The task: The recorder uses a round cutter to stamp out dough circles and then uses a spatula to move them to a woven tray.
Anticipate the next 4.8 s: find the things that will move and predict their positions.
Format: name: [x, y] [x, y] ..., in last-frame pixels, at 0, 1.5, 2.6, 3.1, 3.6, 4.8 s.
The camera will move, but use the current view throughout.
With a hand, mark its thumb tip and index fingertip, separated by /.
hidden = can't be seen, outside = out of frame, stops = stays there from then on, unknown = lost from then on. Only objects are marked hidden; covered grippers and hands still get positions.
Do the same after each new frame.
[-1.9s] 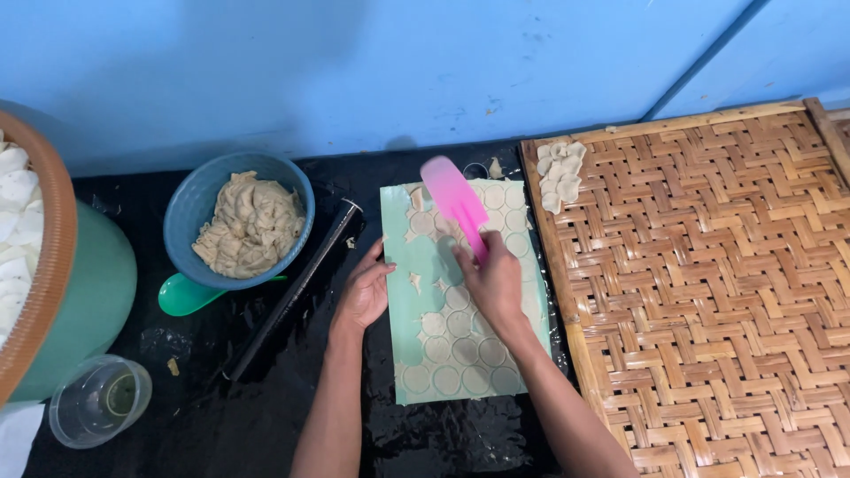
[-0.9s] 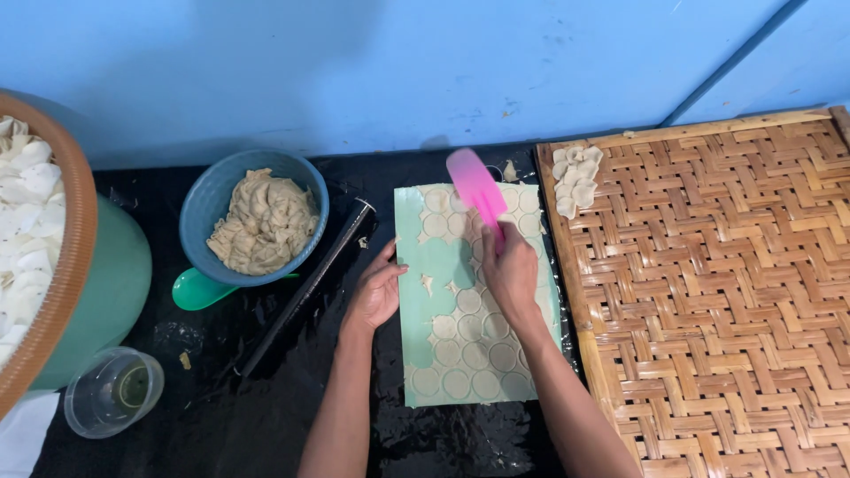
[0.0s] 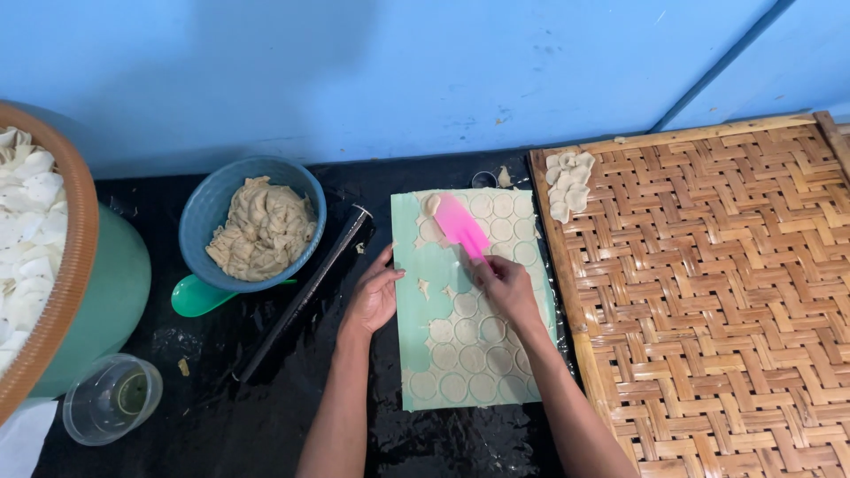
pink spatula: [461, 227] [621, 237] [476, 254] [491, 262] [451, 250] [487, 286]
dough circle: [433, 204] [576, 214] stops
right hand: [476, 261]/[473, 268] [625, 291]/[637, 268] [500, 298]/[502, 277] [521, 308]/[522, 285] [481, 291]/[480, 270] [518, 329]/[520, 309]

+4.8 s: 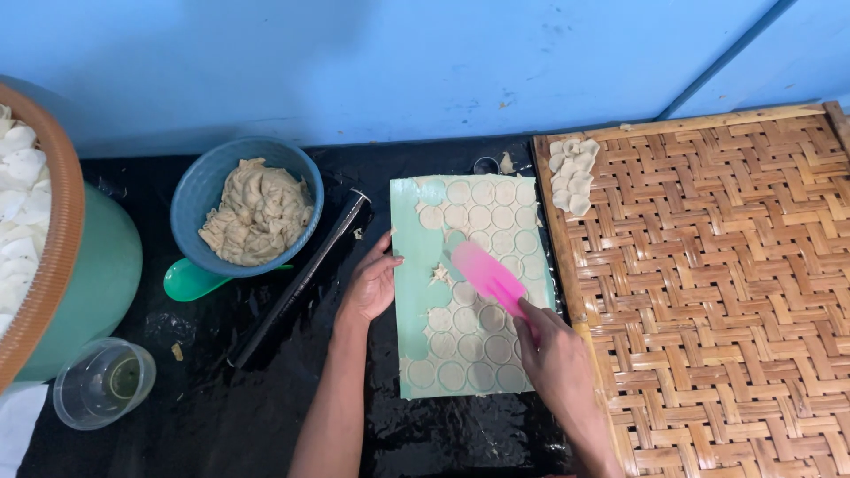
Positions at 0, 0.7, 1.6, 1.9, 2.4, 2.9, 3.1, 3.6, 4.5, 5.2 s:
pink spatula: [489, 276] [474, 236] [468, 234] [460, 247] [493, 268] [598, 242] [594, 247] [583, 245] [496, 251] [493, 257]
dough circle: [430, 216] [430, 216] [430, 217] [424, 232] [455, 244] [572, 209] [563, 219] stops
right hand: [519, 321]/[522, 300] [494, 280]/[498, 263] [494, 278]/[496, 259] [494, 291]/[488, 274] [526, 309]/[516, 296] [607, 286]/[610, 279] [605, 287]/[613, 278] [594, 295]/[601, 277] [516, 293]/[520, 275] [519, 300]/[518, 280]

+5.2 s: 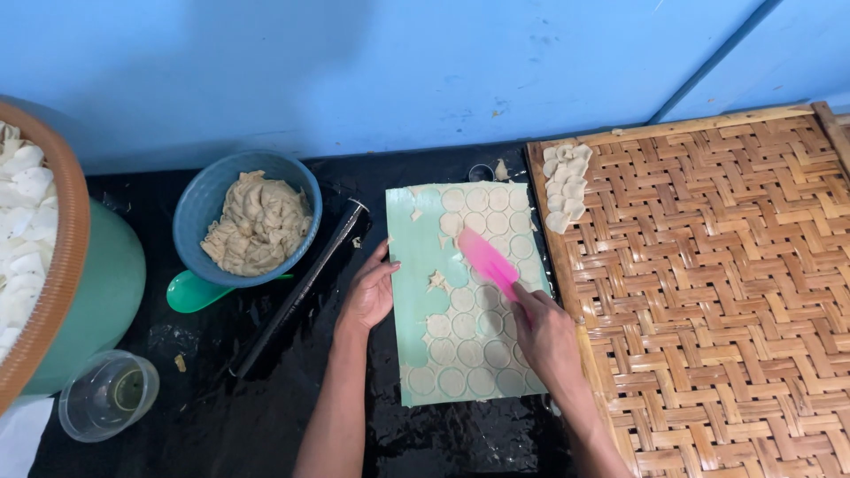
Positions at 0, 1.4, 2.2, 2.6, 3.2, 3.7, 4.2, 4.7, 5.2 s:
pink spatula: [489, 262] [495, 243] [492, 244] [478, 246] [606, 248] [619, 240] [496, 230] [490, 230] [486, 230]
dough circle: [450, 223] [450, 223] [452, 223] [445, 226] [579, 217] [573, 222] stops
right hand: [516, 303]/[515, 284] [517, 285]/[519, 266] [512, 285]/[515, 267] [502, 291]/[503, 276] [613, 291]/[623, 282] [620, 296]/[636, 272] [513, 274]/[517, 256] [507, 274]/[510, 256] [503, 273]/[506, 257]

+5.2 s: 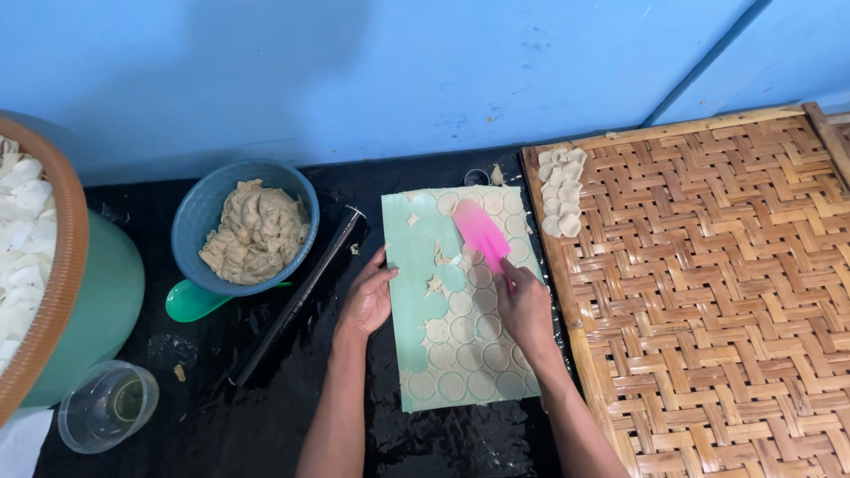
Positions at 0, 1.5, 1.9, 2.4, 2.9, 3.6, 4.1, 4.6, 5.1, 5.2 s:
pink spatula: [482, 234] [452, 188] [449, 164] [457, 165] [517, 174] [578, 133] [570, 144] [540, 226] [519, 253] [517, 253]
dough circle: [448, 204] [441, 206] [444, 201] [449, 203] [532, 211] [591, 157] stops
right hand: [500, 276]/[503, 260] [454, 234]/[471, 231] [449, 207]/[463, 204] [453, 209]/[462, 203] [535, 213]/[542, 200] [601, 160]/[607, 145] [600, 166]/[600, 143] [565, 260]/[570, 261] [534, 290]/[538, 284] [531, 288]/[536, 282]

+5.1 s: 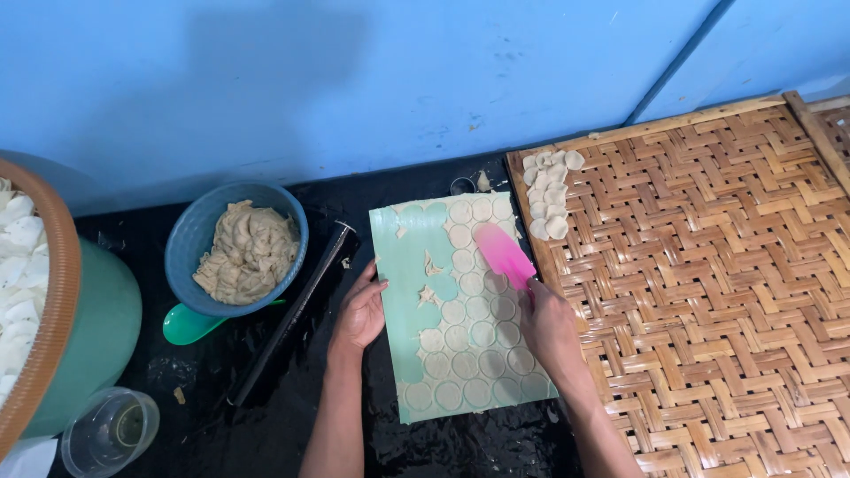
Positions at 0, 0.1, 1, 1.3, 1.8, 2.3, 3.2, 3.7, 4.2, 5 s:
pink spatula: [506, 256] [504, 256] [496, 248] [495, 253] [491, 263] [591, 217] [578, 212] [509, 277] [505, 279] [497, 279]
dough circle: [460, 236] [460, 236] [458, 237] [459, 239] [456, 243] [565, 191] [568, 180] [571, 173] stops
right hand: [522, 292]/[527, 286] [519, 291]/[524, 284] [515, 285]/[516, 272] [513, 287]/[519, 278] [512, 293]/[504, 299] [597, 252]/[608, 249] [586, 253]/[589, 251] [528, 313]/[536, 300] [523, 312]/[527, 304] [518, 315]/[512, 315]

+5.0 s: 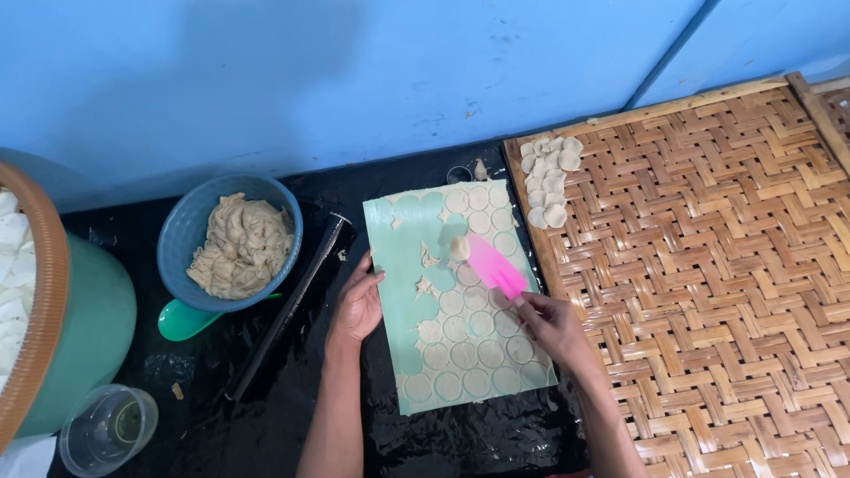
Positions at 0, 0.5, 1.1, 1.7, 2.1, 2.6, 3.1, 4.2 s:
pink spatula: [495, 268] [593, 215] [600, 194] [507, 224] [496, 224] [493, 220] [490, 223] [534, 222]
dough circle: [460, 248] [564, 189] [565, 173] stops
dough circle: [456, 202] [456, 202] [456, 202] [456, 202] [456, 202] [454, 200] [454, 201] [507, 194]
right hand: [517, 303]/[511, 304] [598, 251]/[604, 248] [603, 229]/[609, 231] [523, 267]/[529, 254] [511, 261]/[518, 249] [510, 255]/[515, 242] [507, 258]/[503, 253] [554, 265]/[544, 260]

